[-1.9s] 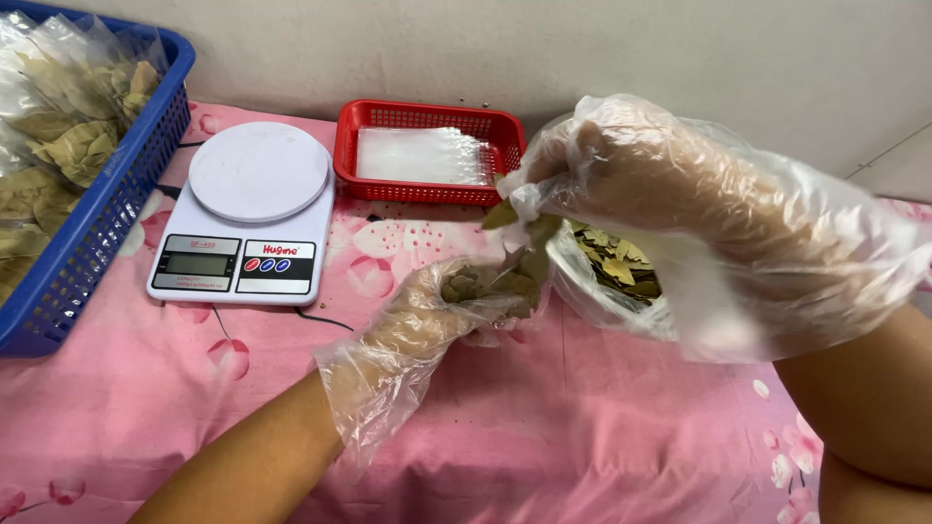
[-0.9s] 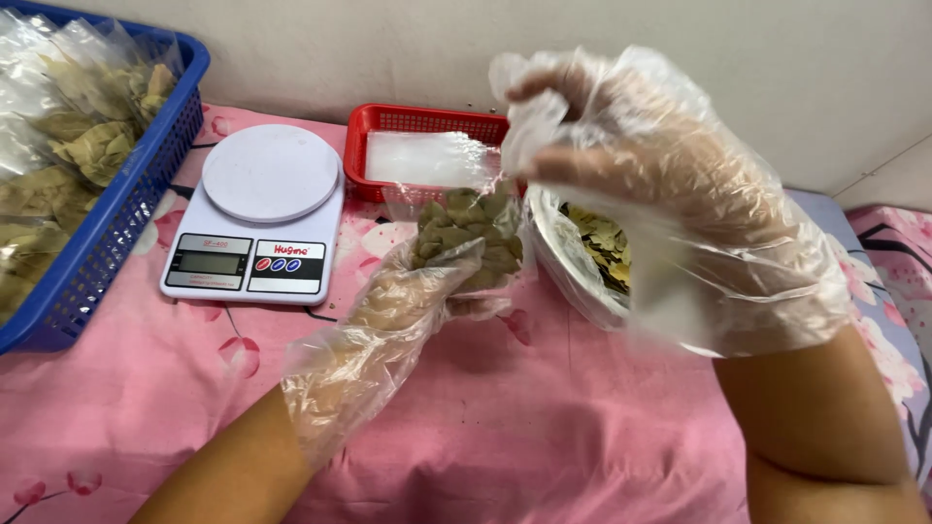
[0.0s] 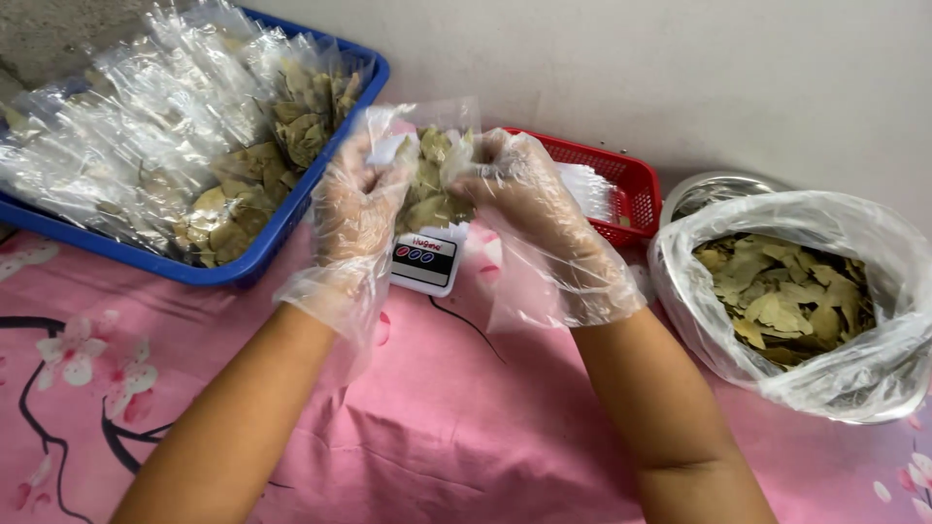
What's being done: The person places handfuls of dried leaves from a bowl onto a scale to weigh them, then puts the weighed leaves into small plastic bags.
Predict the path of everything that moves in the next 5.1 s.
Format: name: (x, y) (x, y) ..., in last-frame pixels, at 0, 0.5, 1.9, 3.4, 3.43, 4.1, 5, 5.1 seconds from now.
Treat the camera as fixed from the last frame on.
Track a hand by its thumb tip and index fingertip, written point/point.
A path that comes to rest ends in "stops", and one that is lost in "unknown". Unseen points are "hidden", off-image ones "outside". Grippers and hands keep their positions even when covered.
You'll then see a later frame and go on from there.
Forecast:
small clear plastic bag of dried leaves: (431, 178) (431, 163) (441, 169) (455, 122) (450, 122) (441, 165) (214, 158) (231, 182)
left hand: (428, 159)/(398, 130) (386, 168)/(370, 128) (428, 192)/(409, 141) (433, 168)/(383, 126) (433, 167)/(391, 121) (475, 199)/(430, 157) (193, 148)/(168, 141) (223, 177)/(188, 168)
right hand: (455, 190)/(461, 176) (461, 119)/(467, 114) (510, 138)/(491, 111) (516, 110)/(513, 66) (513, 97)/(506, 67) (478, 177)/(463, 150) (509, 86)/(521, 112) (513, 89)/(535, 111)

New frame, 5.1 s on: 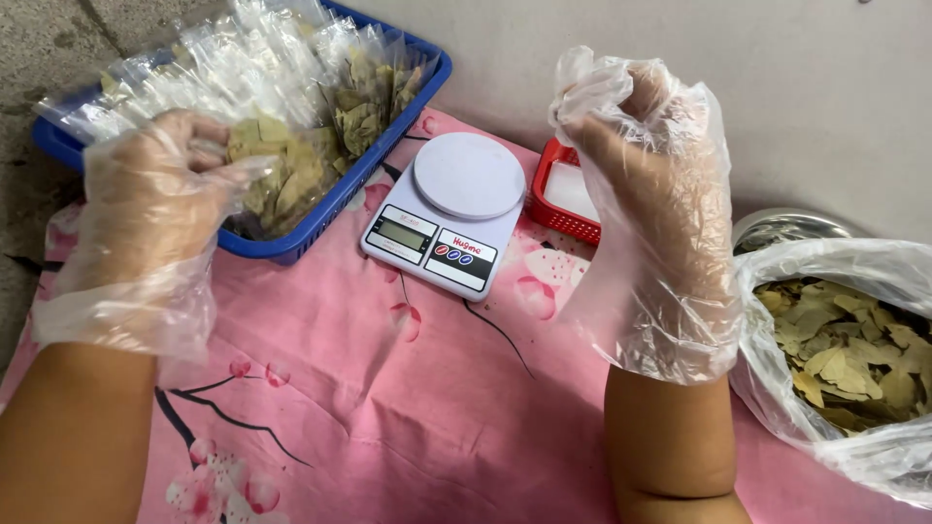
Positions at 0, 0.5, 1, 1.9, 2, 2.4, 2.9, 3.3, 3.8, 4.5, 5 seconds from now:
small clear plastic bag of dried leaves: (269, 163) (275, 192) (274, 192) (286, 187) stops
left hand: (263, 158)/(232, 146) (273, 170)/(211, 134) (250, 172)/(217, 173) (457, 184)/(527, 137) (538, 224)/(585, 169) (587, 245)/(582, 212) (604, 246)/(598, 213) (591, 255)/(594, 208) (570, 245)/(592, 207) (562, 241)/(588, 207) (555, 240)/(588, 204)
right hand: (556, 94)/(576, 119) (557, 125)/(593, 147) (601, 121)/(606, 138) (684, 128)/(670, 102) (623, 158)/(645, 155) (589, 188)/(610, 188) (597, 189)/(625, 197) (614, 217)/(620, 195) (621, 206)/(638, 178) (598, 157)/(636, 183) (608, 177)/(610, 183)

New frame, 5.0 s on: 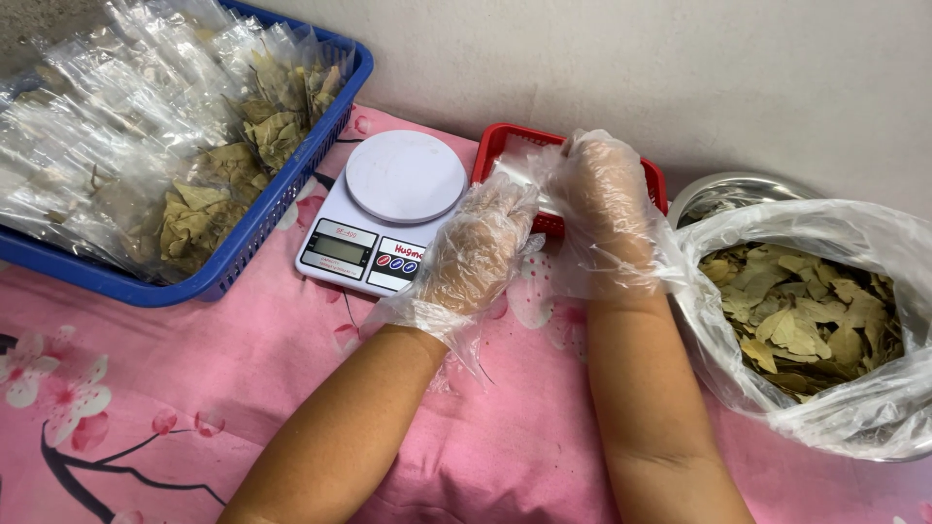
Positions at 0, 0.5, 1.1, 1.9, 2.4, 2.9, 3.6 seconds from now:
small clear plastic bag: hidden hidden hidden (535, 158) (533, 163) (531, 164) (535, 89)
left hand: (509, 233)/(537, 192) (504, 235)/(536, 193) (546, 230)/(543, 184) (548, 234)/(534, 172) (526, 257)/(538, 195) (535, 259)/(541, 199) (529, 193)/(490, 117)
right hand: (559, 160)/(563, 165) (579, 135)/(592, 157) (598, 149)/(604, 153) (569, 162)/(586, 159) (561, 178)/(598, 164) (568, 182)/(556, 134) (581, 105)/(581, 130)

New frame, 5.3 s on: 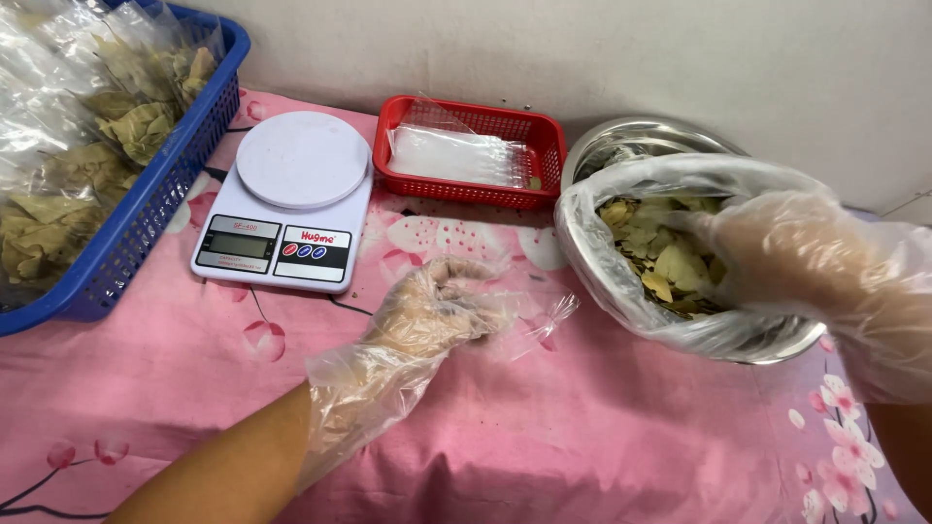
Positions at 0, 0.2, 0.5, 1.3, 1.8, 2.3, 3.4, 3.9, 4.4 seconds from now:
small clear plastic bag: (524, 313) (533, 317) (539, 315) (551, 295) (575, 297) (563, 320) (571, 313) (569, 310) (567, 299)
left hand: (495, 323)/(488, 277) (497, 326)/(497, 280) (515, 322)/(505, 278) (515, 313)/(516, 258) (546, 308)/(538, 264) (527, 319)/(530, 275) (547, 318)/(538, 270) (534, 320)/(535, 269) (551, 306)/(537, 260)
right hand: (693, 274)/(670, 214) (678, 230)/(642, 231) (682, 216)/(701, 221) (662, 213)/(649, 180) (661, 245)/(668, 238) (646, 257)/(675, 255) (626, 243)/(634, 231) (635, 232)/(662, 256) (613, 232)/(620, 244)

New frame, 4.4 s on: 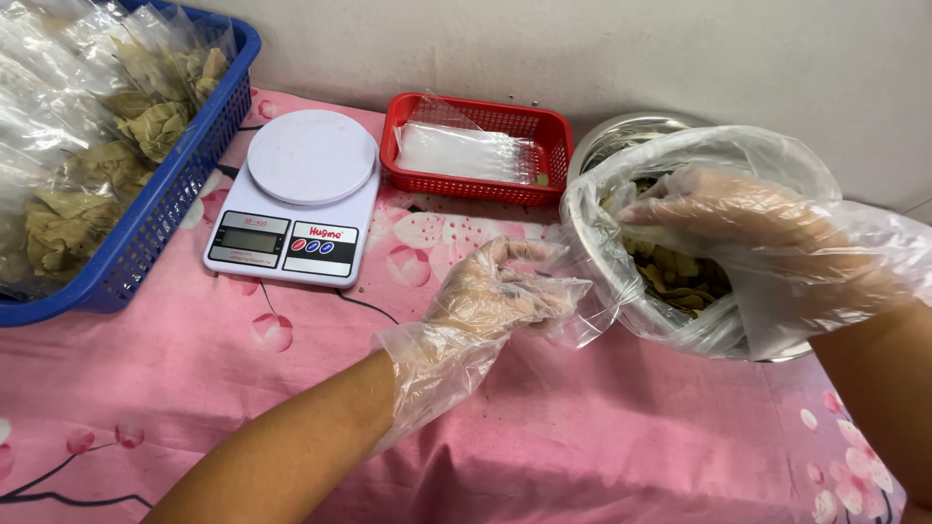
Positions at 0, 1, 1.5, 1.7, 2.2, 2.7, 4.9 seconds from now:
small clear plastic bag: (575, 298) (588, 279) (579, 284) (571, 279) (557, 272) (578, 270) (560, 228)
handful of dried leaves: hidden (660, 211) (638, 184) (603, 203) (574, 199) (584, 219) hidden
left hand: (559, 305)/(546, 259) (573, 284)/(559, 234) (554, 281)/(554, 236) (545, 278)/(544, 231) (528, 273)/(534, 226) (544, 224)/(534, 225) (445, 173)/(552, 196)
right hand: (623, 231)/(629, 243) (683, 191)/(689, 179) (670, 174)/(675, 180) (630, 195)/(644, 200) (606, 199)/(605, 187) (620, 215)/(604, 181) (598, 170)/(617, 154)

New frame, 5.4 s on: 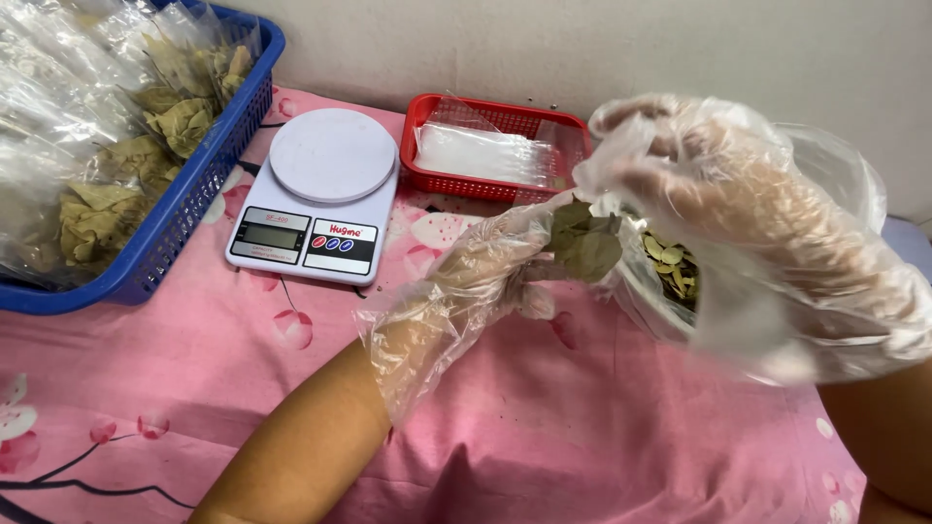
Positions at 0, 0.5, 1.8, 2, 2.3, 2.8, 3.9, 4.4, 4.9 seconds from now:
small clear plastic bag: (582, 237) (572, 277) (562, 262) (564, 262) (572, 266) (572, 269) (575, 252) (561, 223) (562, 259)
handful of dried leaves: hidden hidden hidden (684, 210) (714, 164) (633, 201) (603, 217) hidden hidden
left hand: (551, 238)/(584, 197) (569, 271)/(589, 263) (549, 271)/(575, 241) (548, 270)/(571, 237) (556, 275)/(588, 245) (558, 278)/(589, 246) (561, 277)/(574, 230) (551, 256)/(560, 210) (535, 247)/(574, 247)
right hand: (615, 200)/(638, 165) (650, 206)/(607, 191) (646, 237)/(649, 235) (693, 198)/(696, 180) (717, 171)/(735, 116) (650, 197)/(648, 156) (620, 169)/(612, 175) (605, 181)/(595, 199) (588, 197)/(617, 208)

